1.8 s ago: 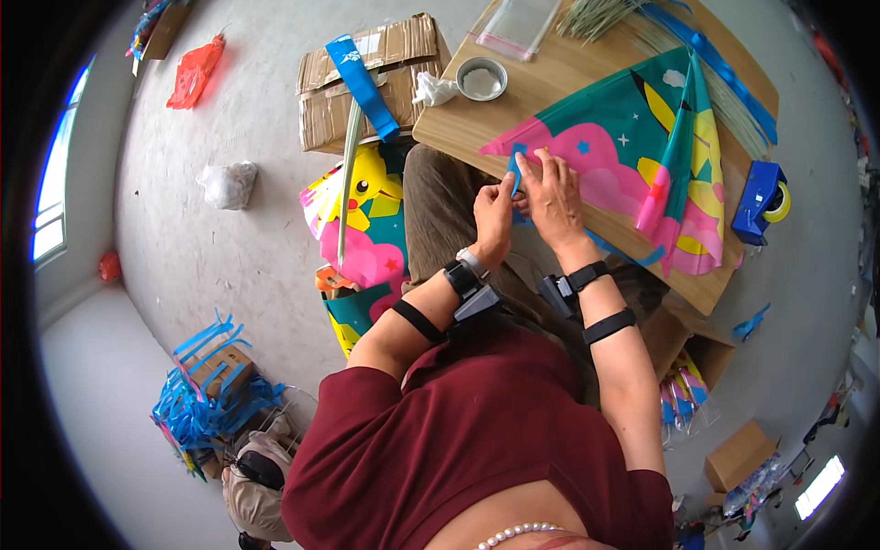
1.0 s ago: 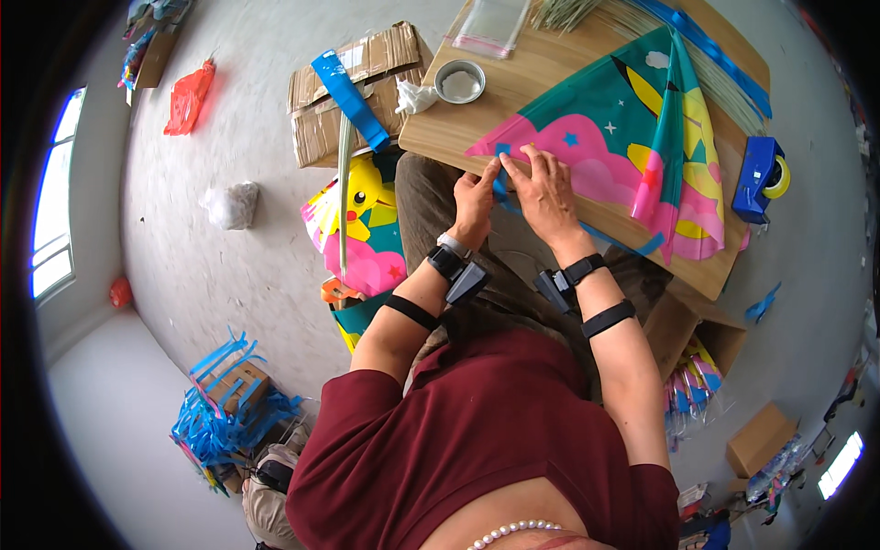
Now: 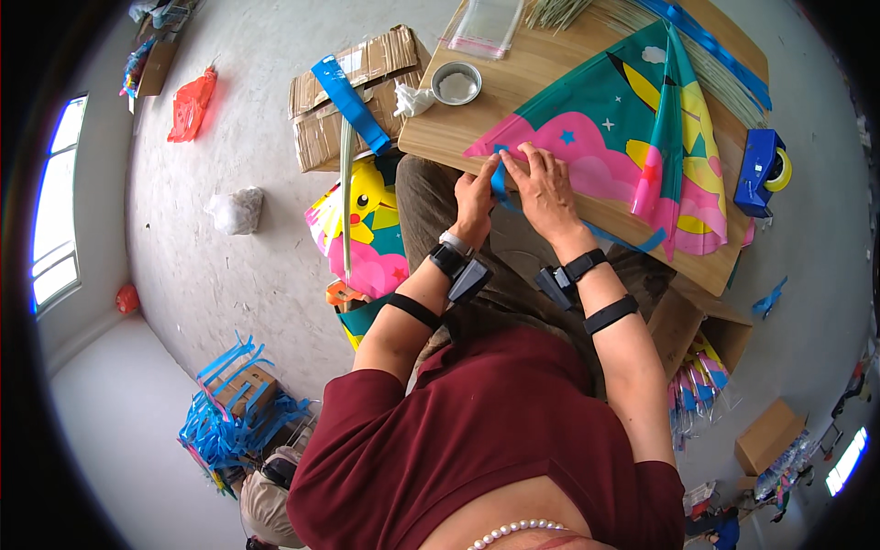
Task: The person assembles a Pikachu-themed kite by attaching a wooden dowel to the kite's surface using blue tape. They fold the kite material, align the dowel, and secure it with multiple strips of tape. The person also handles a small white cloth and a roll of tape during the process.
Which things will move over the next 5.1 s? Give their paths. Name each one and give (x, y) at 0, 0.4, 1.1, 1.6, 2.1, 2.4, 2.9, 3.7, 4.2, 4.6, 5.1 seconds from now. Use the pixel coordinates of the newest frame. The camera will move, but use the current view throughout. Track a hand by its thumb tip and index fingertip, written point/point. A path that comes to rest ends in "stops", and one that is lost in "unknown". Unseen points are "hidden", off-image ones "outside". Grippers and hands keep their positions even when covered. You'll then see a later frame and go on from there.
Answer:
blue ribbon kite tail: (586, 225) (586, 226) (521, 205) (539, 213) (556, 218) (555, 214) (556, 218) (550, 215) stops
left hand: (493, 156)/(496, 173) (491, 157)/(497, 165) (488, 153)/(493, 161) (487, 152)/(490, 158) (482, 152)/(482, 164) (478, 152)/(480, 164) (478, 154)/(479, 164) (476, 154)/(477, 164) stops

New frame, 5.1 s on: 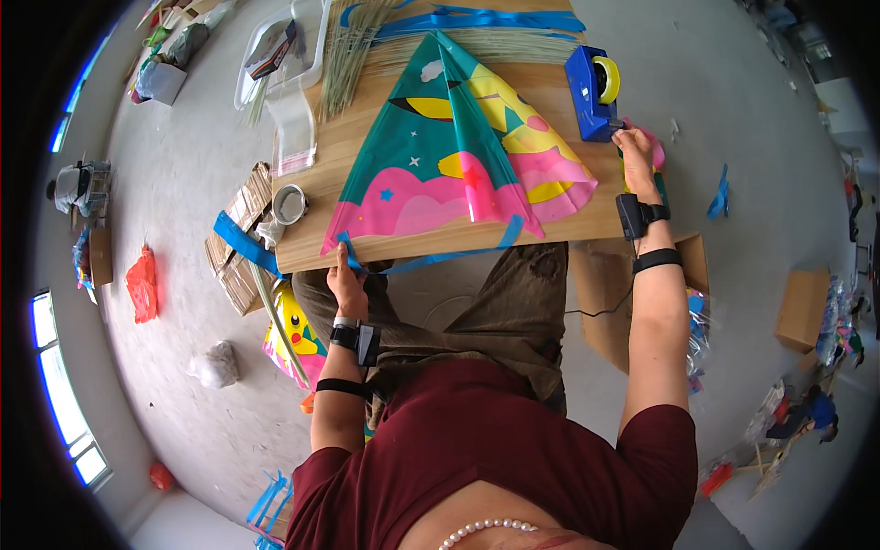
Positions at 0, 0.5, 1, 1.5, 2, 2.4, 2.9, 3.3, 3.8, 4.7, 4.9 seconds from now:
blue ribbon kite tail: (429, 258) (432, 257) (434, 256) (415, 262) (412, 265) (408, 265) stops
piece of clear tape: (619, 126) (621, 140) (377, 214) (362, 223) stops
left hand: (341, 245)/(349, 252) (343, 243)/(350, 251) (354, 239)/(361, 240) (357, 237)/(365, 238) (361, 237)/(367, 238) (361, 237)/(369, 239) (362, 237)/(372, 241) (360, 238)/(370, 240) stops
right hand: (617, 129)/(617, 134) (636, 143)/(623, 142) (384, 201)/(377, 208) (366, 225)/(364, 217) (364, 224)/(358, 223) stops

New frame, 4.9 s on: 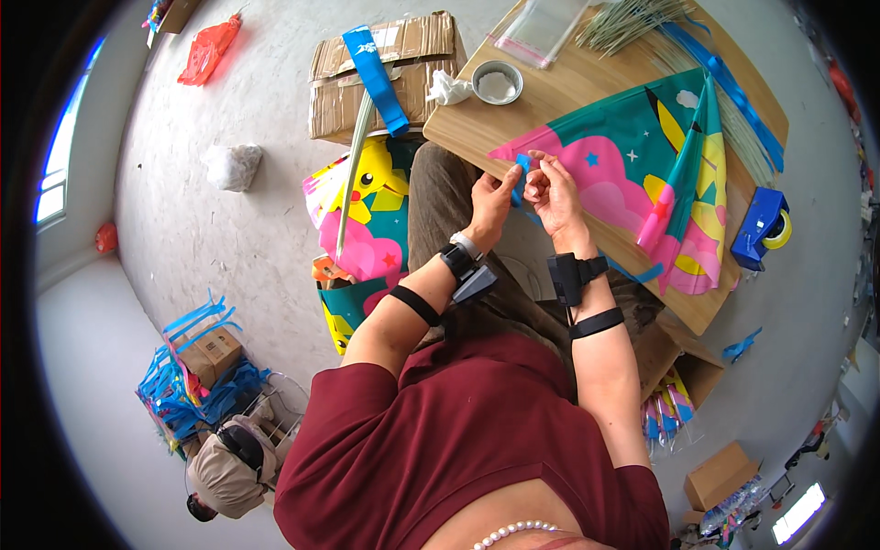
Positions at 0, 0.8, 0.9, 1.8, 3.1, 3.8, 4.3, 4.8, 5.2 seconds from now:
right hand: (545, 159)/(533, 153) (558, 160)/(548, 149) (556, 160)/(546, 150) (542, 158)/(531, 150) (537, 160)/(525, 153) (538, 159)/(526, 153) (540, 158)/(525, 151) (550, 139)/(565, 115) (525, 156)/(564, 110)

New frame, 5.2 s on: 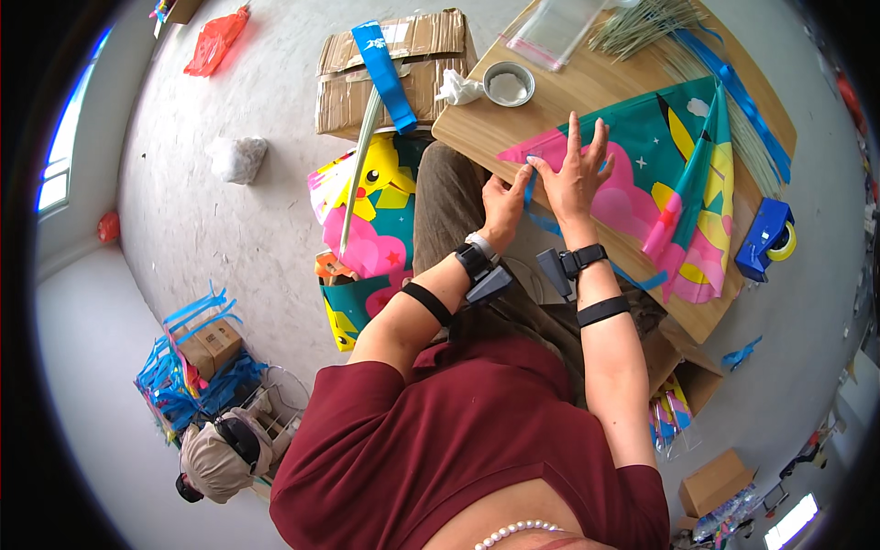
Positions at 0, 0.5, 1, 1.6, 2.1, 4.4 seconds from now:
teal and pink Pikachu kite: (657, 176) (657, 176) (657, 176) (657, 176) (661, 170) (667, 155)
blue ribbon kite tail: (553, 227) (552, 223) (539, 221) (567, 254) (606, 276) (606, 276)
left hand: (526, 168)/(525, 165) (527, 168)/(524, 168) (524, 164)/(525, 168) (505, 151)/(509, 167) (525, 138)/(515, 116) (597, 239)/(622, 217)
right hand: (533, 158)/(574, 114) (543, 136)/(581, 105) (531, 170)/(533, 142) (581, 182)/(592, 158) (667, 238)/(677, 242) (626, 212)/(637, 186)

